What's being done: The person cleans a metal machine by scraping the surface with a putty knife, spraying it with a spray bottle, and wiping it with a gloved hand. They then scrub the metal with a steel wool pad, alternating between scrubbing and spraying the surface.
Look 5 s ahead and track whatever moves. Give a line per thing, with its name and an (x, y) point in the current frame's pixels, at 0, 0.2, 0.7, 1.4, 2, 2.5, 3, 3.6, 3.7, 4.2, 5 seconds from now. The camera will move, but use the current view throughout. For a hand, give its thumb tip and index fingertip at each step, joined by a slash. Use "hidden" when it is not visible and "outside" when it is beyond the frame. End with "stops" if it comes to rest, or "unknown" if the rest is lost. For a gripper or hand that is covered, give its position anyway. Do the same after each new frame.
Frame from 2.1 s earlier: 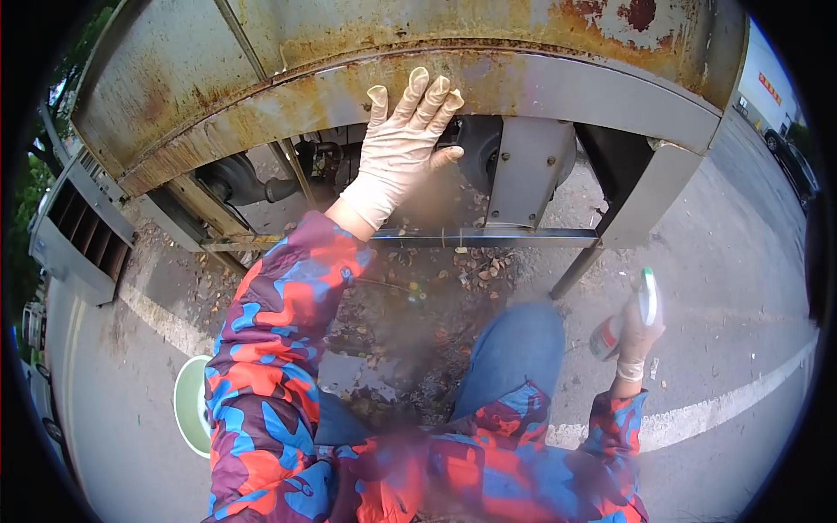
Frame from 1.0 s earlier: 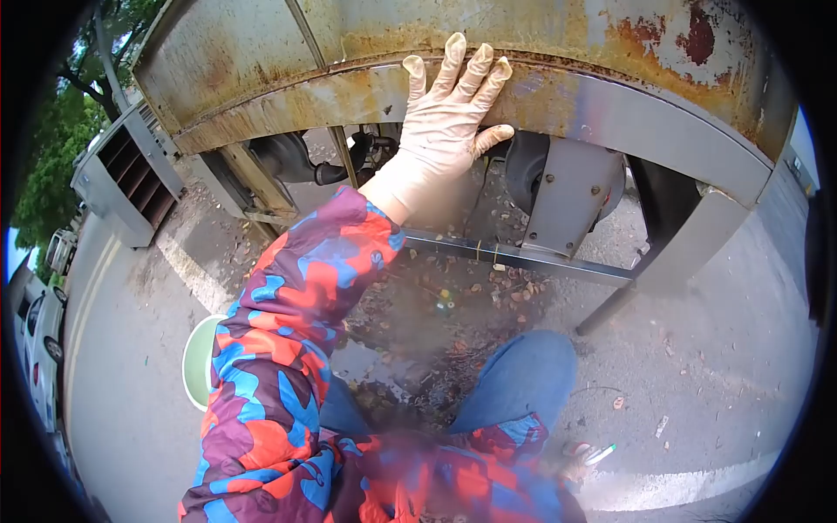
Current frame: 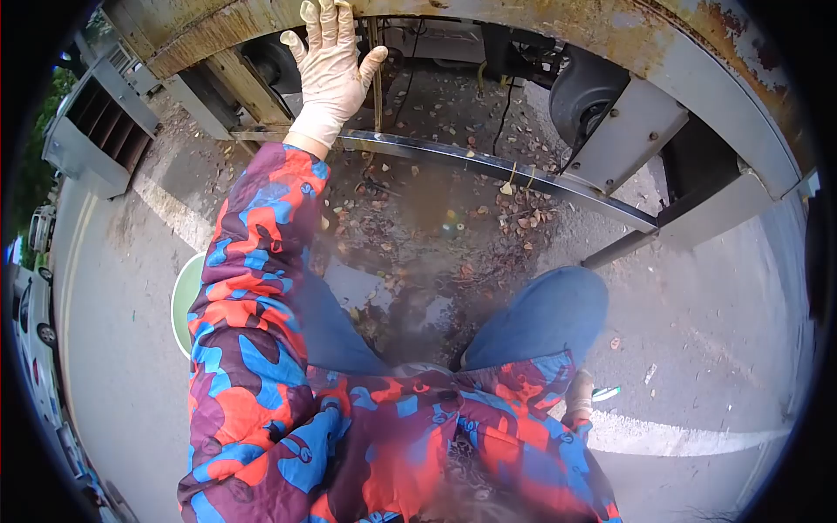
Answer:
left hand: (387, 50)/(346, 1) (368, 108)/(344, 65) (333, 178)/(323, 151) (324, 190)/(317, 165) (291, 181)/(289, 162) (296, 344)/(300, 340) (262, 319)/(266, 309) (239, 310)/(239, 310) (236, 312)/(236, 312) (224, 315)/(224, 315) (233, 311)/(235, 305)
right hand: (573, 366)/(571, 365) (645, 311)/(643, 298) (493, 191)/(516, 151) (552, 204)/(590, 182) (551, 161)/(584, 136) (437, 218)/(432, 199) (433, 239)/(433, 226) (436, 260)/(437, 248) (438, 265)/(439, 252) (474, 273)/(476, 269) (408, 335)/(408, 317)

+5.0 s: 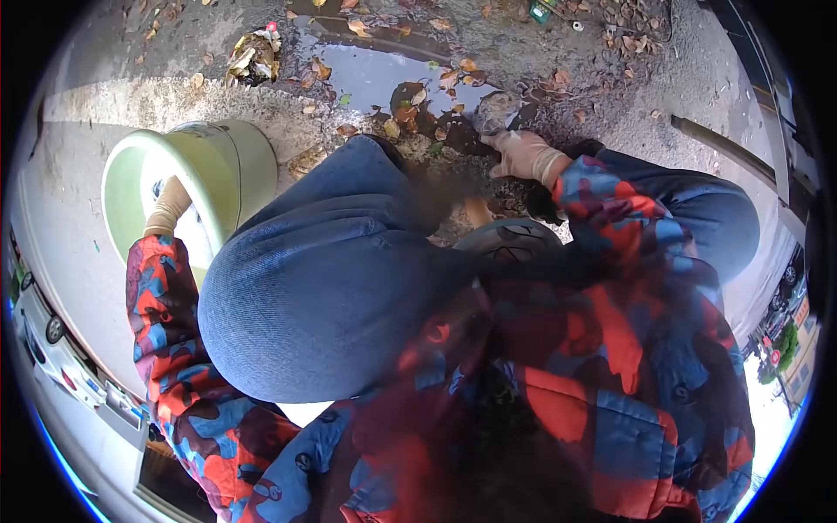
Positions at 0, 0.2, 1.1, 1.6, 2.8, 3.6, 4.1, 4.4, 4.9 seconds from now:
gray steel wool pad: (518, 199) (519, 175) outside hidden hidden hidden hidden hidden hidden
left hand: (192, 189)/(193, 177) (184, 185)/(183, 167) outside (654, 12)/outside unknown
right hand: (496, 176)/(489, 141) (493, 190)/(479, 172) (635, 5)/outside unknown

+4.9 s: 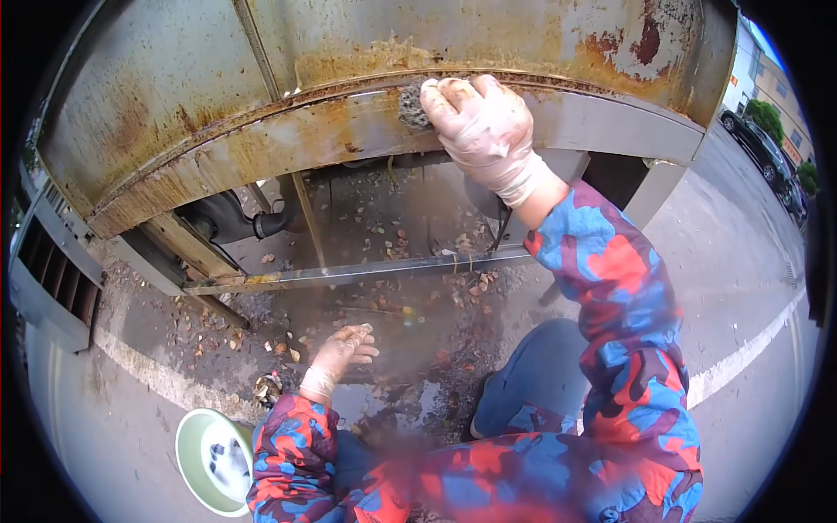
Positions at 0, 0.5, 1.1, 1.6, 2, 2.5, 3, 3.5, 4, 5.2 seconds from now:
gray steel wool pad: (415, 106) (515, 108) (512, 112) (296, 144) (282, 146) (266, 148) (301, 128) (244, 148) hidden hidden
left hand: (361, 335)/(368, 329) (364, 334)/(371, 331) (356, 336)/(363, 332) (355, 339)/(362, 335) (348, 340)/(355, 333) (346, 345)/(352, 337) (355, 351)/(358, 341) stops
right hand: (455, 111)/(440, 88) (525, 121)/(506, 92) (519, 127)/(502, 95) (331, 143)/(309, 126) (229, 184)/(225, 177) (284, 149)/(265, 132) (318, 135)/(284, 116) (262, 143)/(238, 132) (192, 171)/(175, 162) (186, 178)/(165, 172)

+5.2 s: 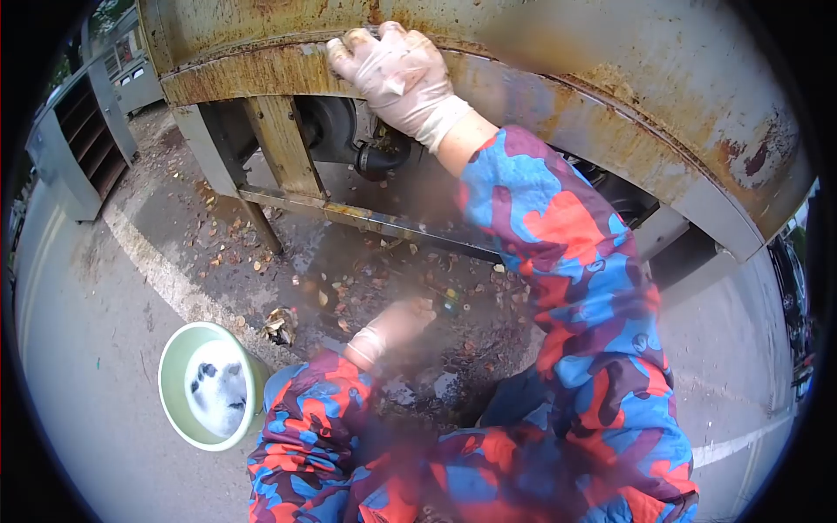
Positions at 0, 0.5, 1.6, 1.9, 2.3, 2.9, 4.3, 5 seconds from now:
gray steel wool pad: hidden hidden (381, 238) (329, 207) (367, 216) (364, 215) (393, 214) (332, 224)
left hand: (432, 317)/(432, 307) (414, 294)/(419, 287) (373, 290)/(381, 276) (370, 285)/(375, 272) (325, 270)/(333, 261) (312, 271)/(324, 261) (309, 275)/(319, 262) (313, 276)/(325, 271)
right hand: (370, 66)/(345, 46) (362, 95)/(349, 81) (394, 238)/(386, 226) (332, 200)/(336, 193) (373, 214)/(366, 204) (372, 222)/(371, 202) (374, 203)/(372, 197) (338, 226)/(331, 215)

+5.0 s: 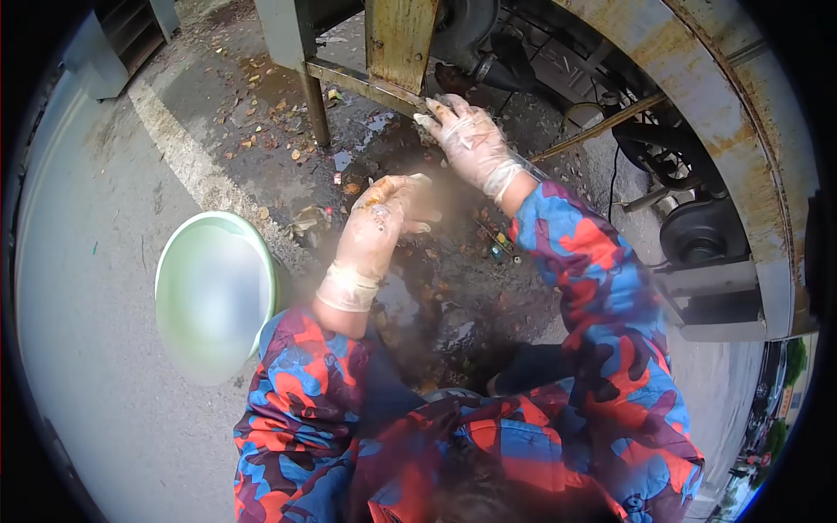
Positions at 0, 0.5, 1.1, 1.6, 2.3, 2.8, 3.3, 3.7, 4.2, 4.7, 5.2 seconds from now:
gray steel wool pad: (429, 128) (472, 152) (471, 157) (513, 156) (537, 188) (539, 193) (499, 162) (485, 150) (493, 156) (531, 183) (526, 187)
left hand: (410, 188)/(423, 185) (406, 188)/(421, 184) (407, 191)/(421, 188) (421, 192)/(432, 189) (413, 198)/(424, 193) (431, 199)/(438, 194) (451, 194)/(457, 193) (443, 193)/(451, 192) (445, 199)/(452, 197) (427, 200)/(435, 198) unknown
right hand: (438, 133)/(430, 118) (468, 157)/(466, 142) (472, 163)/(467, 155) (523, 173)/(521, 157) (537, 212)/(530, 188) (539, 209)/(533, 192) (496, 179)/(499, 172) (477, 164)/(480, 161) (490, 169)/(493, 164) (526, 203)/(526, 195) (523, 201)/(522, 196)

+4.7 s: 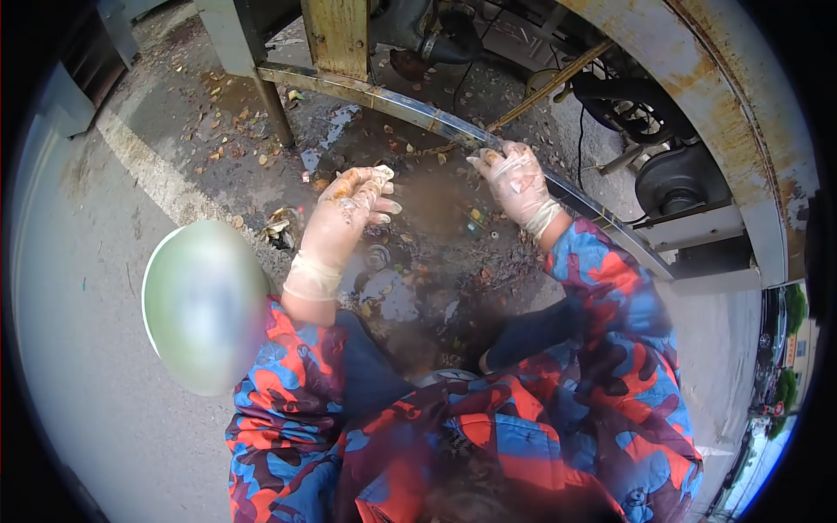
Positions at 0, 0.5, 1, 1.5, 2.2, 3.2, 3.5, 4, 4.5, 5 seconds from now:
gray steel wool pad: (489, 152) (485, 156) (498, 167) (492, 242) (483, 159) (467, 149) (514, 171) (487, 162) (510, 131) (548, 151)
right hand: (486, 172)/(485, 164) (482, 170)/(482, 166) (499, 182)/(496, 174) (491, 240)/(488, 200) (528, 243)/(523, 229) (530, 242)/(525, 230) (529, 242)/(524, 229) (531, 243)/(525, 230) (535, 243)/(530, 229) (535, 251)/(529, 237)

